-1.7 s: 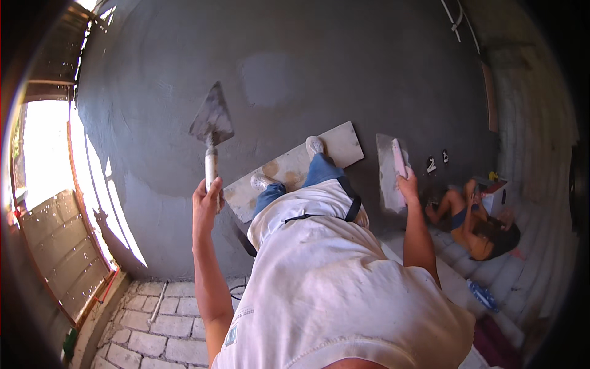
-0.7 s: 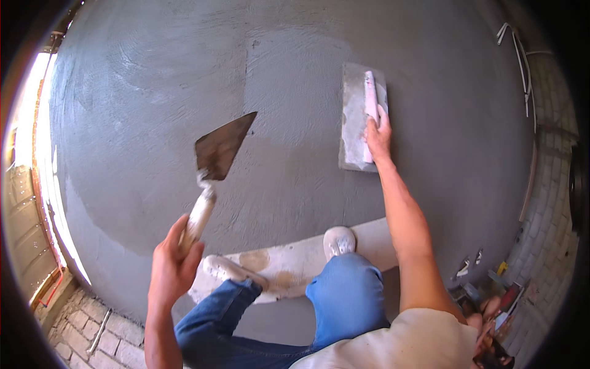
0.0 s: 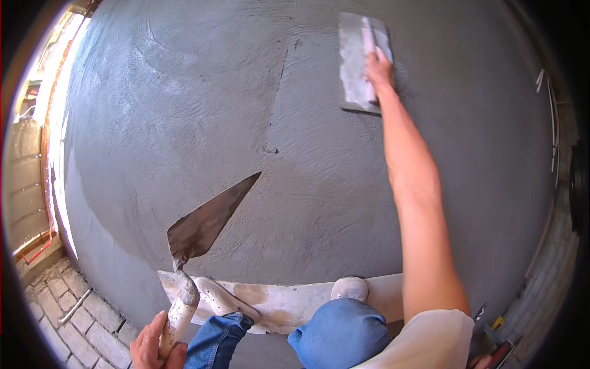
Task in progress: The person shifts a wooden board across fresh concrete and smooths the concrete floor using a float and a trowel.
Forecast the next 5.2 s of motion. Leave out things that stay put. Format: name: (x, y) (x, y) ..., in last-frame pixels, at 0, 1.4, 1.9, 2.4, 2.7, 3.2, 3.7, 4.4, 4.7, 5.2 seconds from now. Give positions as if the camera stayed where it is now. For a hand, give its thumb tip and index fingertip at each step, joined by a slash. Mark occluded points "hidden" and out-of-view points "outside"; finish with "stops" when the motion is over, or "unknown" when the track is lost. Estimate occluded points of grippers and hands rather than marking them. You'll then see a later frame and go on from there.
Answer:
pointed trowel with white handle: (189, 249) (165, 257) (166, 252) (158, 256) (167, 246) (167, 246) (163, 255) (165, 254) (160, 269) (165, 274)
rectangular concrete float: (365, 64) (304, 99) (342, 84) (379, 88) (304, 177) (299, 138) (362, 70) (322, 66) (381, 85) (319, 95)
left hand: (178, 344)/(164, 314) (165, 353)/(144, 321) (166, 345)/(145, 313) (164, 346)/(143, 315) (169, 351)/(145, 317) (165, 343)/(146, 311) (162, 343)/(147, 318) (168, 345)/(152, 319) (168, 355)/(153, 333) (170, 354)/(159, 333)
right hand: (370, 50)/(369, 50) (303, 88)/(307, 88) (344, 72)/(342, 73) (385, 71)/(380, 70) (308, 182)/(305, 165) (298, 131)/(297, 119) (366, 54)/(367, 57) (327, 53)/(329, 53) (385, 67)/(382, 70) (330, 74)/(328, 62)

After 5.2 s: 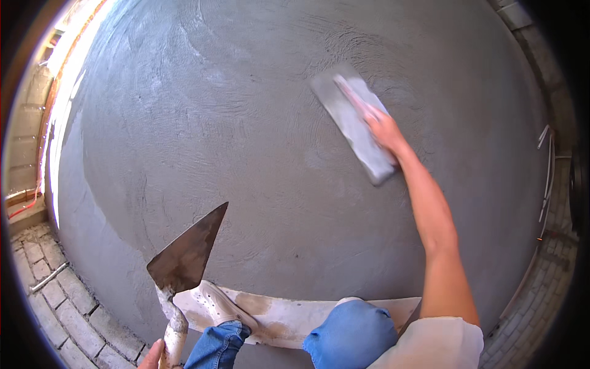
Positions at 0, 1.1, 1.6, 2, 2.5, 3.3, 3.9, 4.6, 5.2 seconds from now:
pointed trowel with white handle: (177, 277) (413, 130) (446, 212) (404, 221) (412, 286) (400, 284) (398, 283) (410, 284) (419, 281)
rectangular concrete float: (358, 123) (375, 153) (311, 148) (303, 156) (332, 61) (378, 114) (336, 55) (416, 151) (389, 124)
left hand: (178, 367)/(164, 342) (364, 239)/(357, 199) (316, 154)/(302, 135) (302, 162)/(291, 144) (347, 50)/(336, 45) (385, 114)/(387, 100) (352, 49)/(346, 42) (417, 151)/(431, 144) (389, 125)/(398, 112)
right hand: (376, 107)/(375, 95) (374, 217)/(348, 198) (437, 277)/(446, 254) (383, 284)/(390, 279) (386, 333)/(389, 327) (376, 335)/(380, 326) (378, 332)/(380, 323) (381, 334)/(387, 324) (387, 334)/(394, 321)

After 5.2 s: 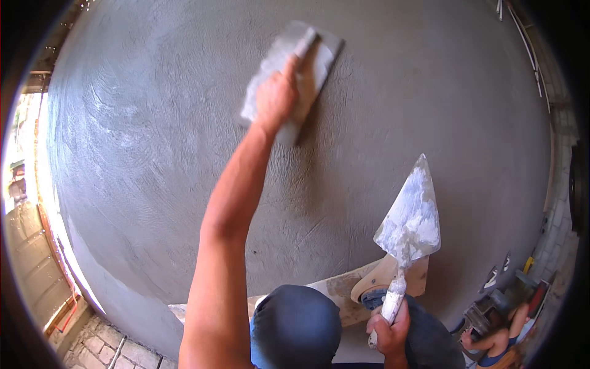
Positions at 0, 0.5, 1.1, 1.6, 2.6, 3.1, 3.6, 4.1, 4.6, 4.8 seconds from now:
pointed trowel with white handle: (405, 245) (407, 248) (405, 253) (400, 252) (408, 250) (394, 249) (402, 246) (414, 248) (484, 245) (468, 252)
rectangular concrete float: (292, 83) (267, 83) (284, 75) (299, 93) (319, 132) (221, 158) (173, 202) (226, 228) (333, 221) (322, 203)
left hand: (286, 86)/(288, 66) (275, 85)/(268, 66) (287, 78)/(283, 61) (296, 102)/(297, 85) (306, 143)/(309, 122) (221, 165)/(217, 154) (166, 204)/(153, 202) (225, 241)/(215, 232) (321, 235)/(331, 220) (310, 215)/(313, 198)
right hand: (376, 320)/(383, 302) (374, 322)/(382, 306) (369, 322)/(378, 303) (372, 320)/(378, 302) (379, 315)/(384, 296) (374, 314)/(378, 294) (384, 313)/(389, 290) (396, 320)/(405, 295) (462, 302)/(467, 287) (446, 297)/(449, 288)

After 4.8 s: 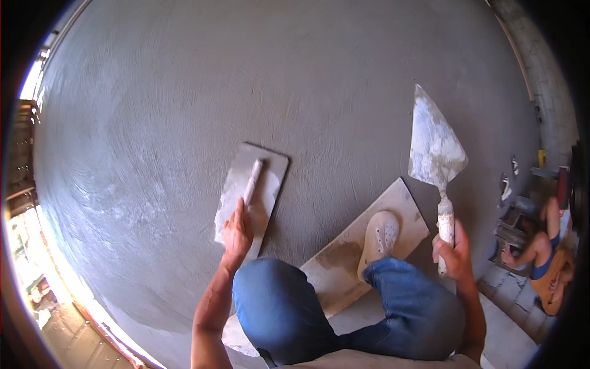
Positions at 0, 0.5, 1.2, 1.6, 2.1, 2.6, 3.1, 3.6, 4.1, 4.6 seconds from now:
pointed trowel with white handle: (441, 173) (436, 169) (442, 122) (299, 67) (110, 189) (143, 182) (130, 193) (117, 288) (163, 313) (180, 318)
rectangular concrete float: (252, 199) (301, 58) (378, 100) (379, 119) (305, 171) (347, 147) (332, 79) (376, 100) (237, 262) (387, 97)
left hand: (247, 216)/(239, 199) (305, 59)/(297, 41) (388, 113)/(357, 95) (298, 133)/(284, 132) (142, 253)/(135, 244) (168, 271)/(147, 252) (165, 279)/(153, 273) (147, 311)/(145, 296) (193, 345)/(198, 337) (210, 346)/(215, 337)
right hand: (438, 243)/(438, 228) (435, 223)/(433, 207) (430, 163)/(429, 158) (380, 121)/(396, 111) (318, 176)/(297, 170) (362, 150)/(348, 142) (335, 82)/(336, 78) (384, 105)/(381, 97) (242, 267)/(236, 267) (389, 100)/(397, 98)

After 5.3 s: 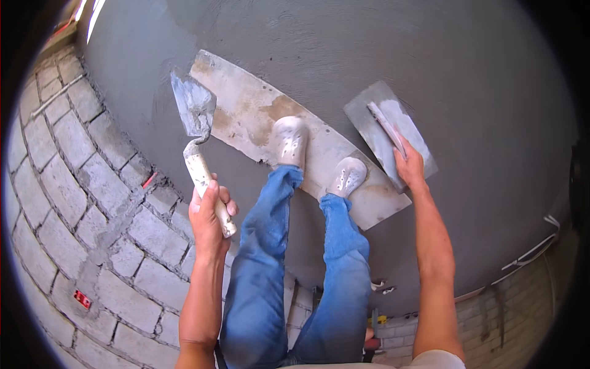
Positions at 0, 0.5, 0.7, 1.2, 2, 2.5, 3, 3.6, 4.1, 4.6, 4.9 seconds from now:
pointed trowel with white handle: (197, 137) (201, 131) (195, 131) (181, 122) (200, 111) (198, 118) (196, 126) (193, 120) (192, 117) (196, 118) (199, 120)
rectangular concrete float: (391, 135) (356, 111) (299, 73) (282, 62) (303, 12) (358, 5) (350, 53) (228, 12) (360, 67) (299, 44) (351, 41)
left hand: (211, 180)/(216, 175) (204, 166)/(210, 169) (198, 163)/(205, 161) (192, 151)/(195, 148) (209, 139)/(210, 136) (204, 146)/(206, 143) (203, 155)/(205, 152) (198, 151)/(200, 148) (199, 146)/(201, 142) (202, 146)/(204, 142) (205, 148)/(208, 145)
right hand: (398, 150)/(399, 131) (364, 123)/(361, 107) (308, 80)/(304, 63) (285, 62)/(281, 48) (297, 8)/(300, 7) outside (357, 50)/(357, 41) (210, 1)/outside (365, 68)/(366, 62) (301, 36)/(305, 29) (357, 36)/(359, 31)

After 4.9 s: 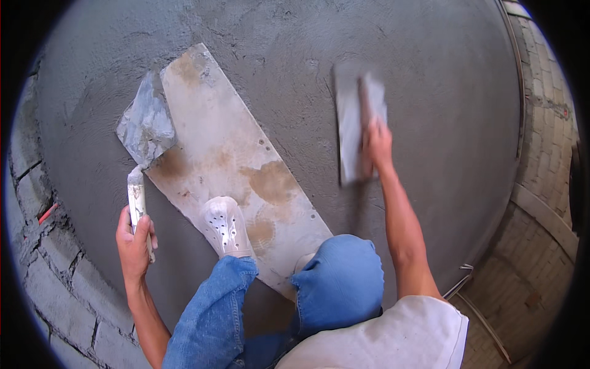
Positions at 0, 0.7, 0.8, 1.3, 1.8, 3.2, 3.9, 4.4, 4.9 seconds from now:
pointed trowel with white handle: (142, 159) (147, 170) (142, 171) (149, 170) (162, 166) (143, 173) (146, 168) (180, 147) (261, 139)
rectangular concrete float: (360, 123) (348, 66) (325, 52) (373, 138) (279, 64) (259, 38) (290, 107) (381, 181) (321, 110)
left hand: (145, 213)/(145, 206) (150, 222)/(150, 214) (148, 226)/(148, 217) (152, 225)/(152, 216) (156, 223)/(156, 215) (148, 228)/(148, 219) (151, 223)/(150, 213) (170, 212)/(167, 198) (260, 198)/(253, 169)
right hand: (372, 121)/(371, 115) (360, 48)/(352, 56) (331, 35)/(327, 45) (383, 138)/(380, 139) (275, 38)/(278, 42) (256, 24)/(260, 9) (296, 103)/(290, 80) (386, 190)/(377, 167) (360, 138)/(357, 118)

